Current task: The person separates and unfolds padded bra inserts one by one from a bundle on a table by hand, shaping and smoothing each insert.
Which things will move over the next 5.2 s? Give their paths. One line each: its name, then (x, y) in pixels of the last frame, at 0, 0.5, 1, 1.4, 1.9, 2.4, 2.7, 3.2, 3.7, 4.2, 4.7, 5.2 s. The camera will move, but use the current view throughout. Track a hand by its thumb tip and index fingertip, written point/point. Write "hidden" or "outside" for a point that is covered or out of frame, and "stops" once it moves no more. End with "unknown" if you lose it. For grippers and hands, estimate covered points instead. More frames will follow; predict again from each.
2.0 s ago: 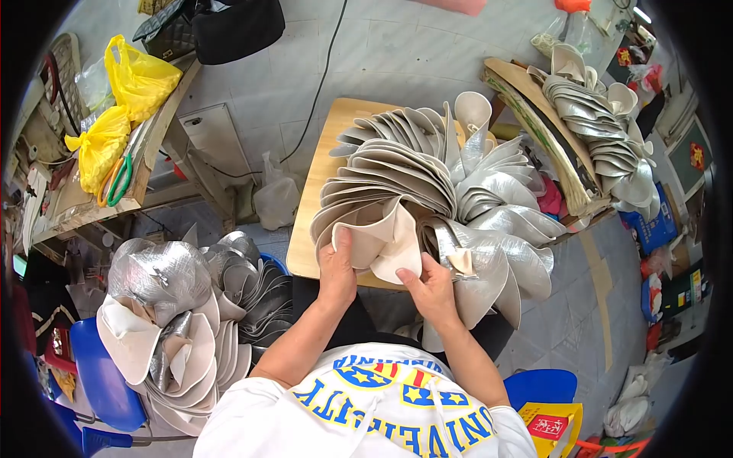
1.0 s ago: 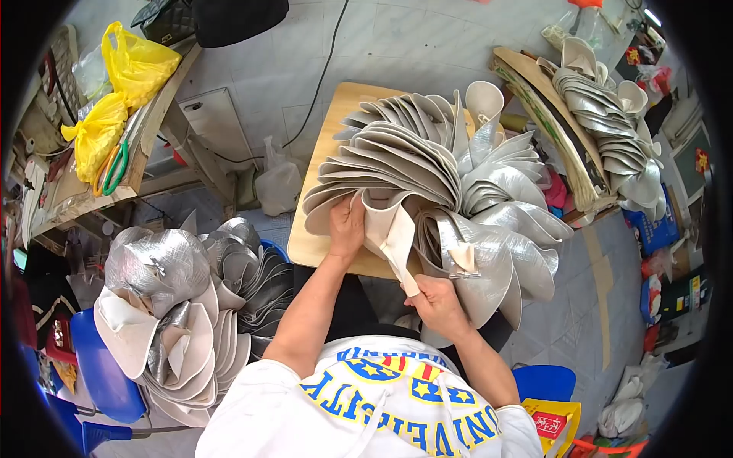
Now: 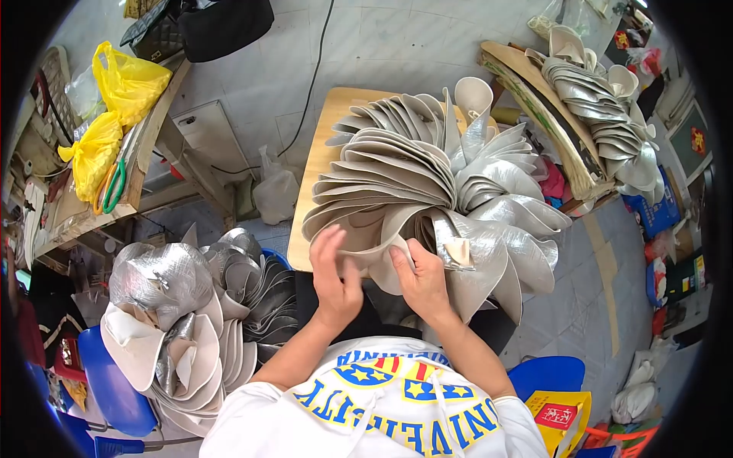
beige padded insert with white fabric flap: (380, 246) (377, 261) (375, 256) (382, 264) (383, 264) (386, 265) (385, 262) (413, 249) (425, 204) (422, 217) (409, 224) (396, 242)
left hand: (350, 256)/(339, 233) (386, 234)/(373, 243) (370, 221)/(371, 231) (379, 226)/(368, 235) (395, 222)/(395, 216) (394, 223)/(399, 227) (392, 225)/(396, 228) (373, 268)/(388, 241) (433, 226)/(441, 206) (426, 253)/(433, 219) (382, 242)/(388, 219) (369, 227)/(372, 213)
right hand: (393, 250)/(403, 261) (384, 266)/(389, 271) (392, 270)/(395, 274) (388, 250)/(396, 258) (389, 269)/(384, 266) (393, 258)/(398, 256) (398, 255)/(387, 255) (459, 214)/(445, 209) (446, 249)/(431, 240) (435, 250)/(432, 238) (463, 226)/(448, 218) (434, 271)/(424, 260)

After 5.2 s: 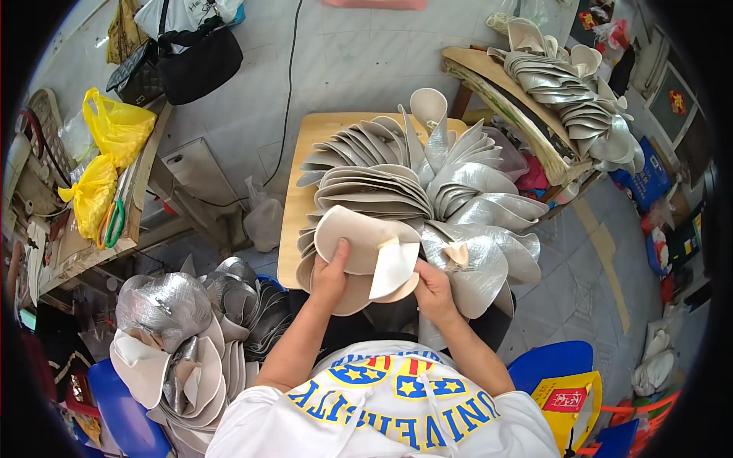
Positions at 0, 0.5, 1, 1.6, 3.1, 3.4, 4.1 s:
left hand: (342, 239)/(346, 227) (343, 250)/(350, 234) (341, 256)/(349, 238) (351, 277)/(357, 258) (327, 252)/(357, 236) (332, 254)/(358, 237) unknown
right hand: (406, 271)/(396, 263) (391, 284)/(420, 262) (406, 272)/(405, 269) (408, 271)/(412, 259) (425, 269)/(426, 250) (413, 244)/(412, 242) (397, 276)/(428, 250)

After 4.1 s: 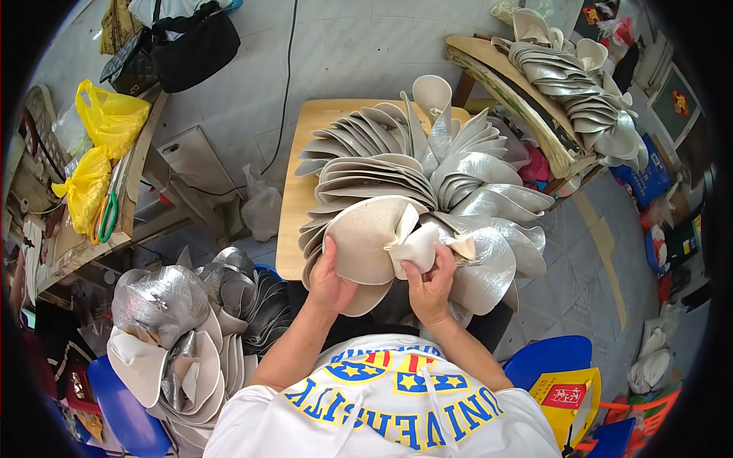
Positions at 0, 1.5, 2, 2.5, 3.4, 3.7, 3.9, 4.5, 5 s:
beige padded insert with white fabric flap: (377, 238) (383, 253) (387, 259) (384, 254) (376, 266) (376, 260) (374, 260) (377, 265) hidden
fanned bundle of beige and silver inserts: (370, 185) (370, 185) (370, 185) (370, 185) (370, 185) (370, 185) (370, 185) (370, 185) (376, 219)
right hand: (400, 268)/(433, 242) (427, 238)/(420, 233) (414, 244)/(410, 244) (412, 254)/(403, 260) (410, 271)/(405, 260) (412, 258)/(409, 250) (400, 252)/(397, 245) (403, 258)/(395, 248) (426, 294)/(430, 270)

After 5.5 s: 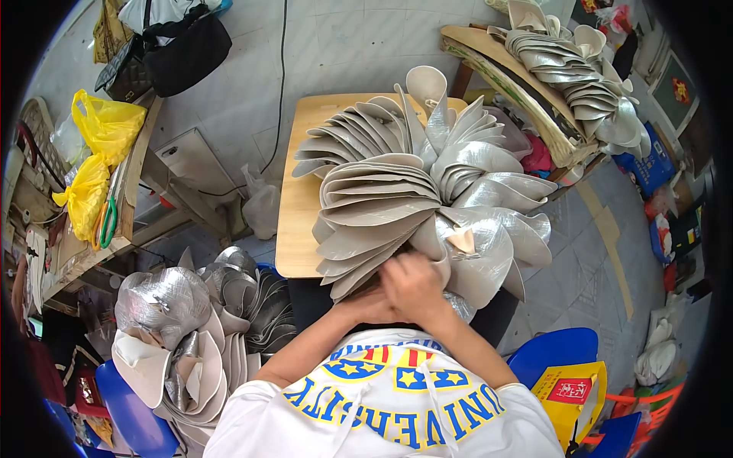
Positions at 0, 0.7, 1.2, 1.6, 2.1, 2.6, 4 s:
left hand: (408, 322)/(416, 294) (402, 289)/(417, 262) (402, 292)/(412, 263) (403, 289)/(413, 262) (401, 273)/(405, 263) (390, 258)/(389, 246) (370, 249)/(373, 245)
right hand: (384, 276)/(385, 264) (419, 301)/(424, 277) (417, 261)/(417, 241) (420, 262)/(419, 248) (417, 264)/(411, 247) (409, 262)/(399, 243) (406, 257)/(393, 229)

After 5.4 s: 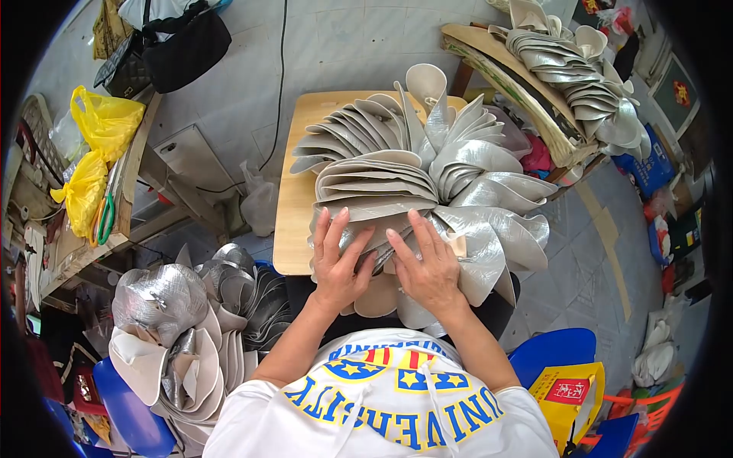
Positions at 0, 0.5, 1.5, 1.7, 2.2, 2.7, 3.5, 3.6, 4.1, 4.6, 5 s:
left hand: (369, 253)/(368, 228) (371, 255)/(370, 227) (381, 266)/(385, 237) (383, 263)/(381, 234) (382, 262)/(380, 233) (388, 266)/(383, 237) (385, 265)/(378, 236) (384, 267)/(382, 236) (381, 261)/(375, 236) (369, 259)/(369, 240) (366, 260)/(371, 243)
right hand: (405, 254)/(392, 232) (406, 255)/(395, 231) (404, 258)/(391, 234) (404, 256)/(392, 233) (403, 257)/(394, 235) (392, 265)/(395, 236) (397, 262)/(390, 238) stops

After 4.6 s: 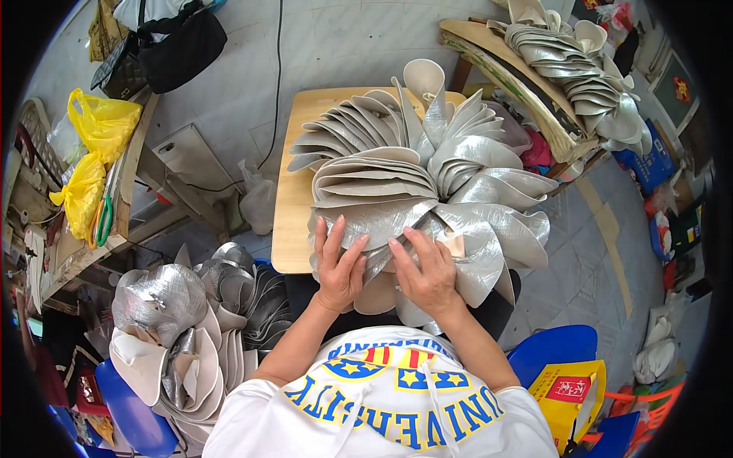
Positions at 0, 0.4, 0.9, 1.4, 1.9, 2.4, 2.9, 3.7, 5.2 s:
left hand: (367, 257)/(366, 238) (364, 258)/(368, 241) (370, 256)/(371, 241) (367, 257)/(374, 247) (371, 261)/(370, 245) (374, 262)/(373, 245) (380, 265)/(376, 244) (383, 265)/(377, 241) (389, 272)/(380, 246)

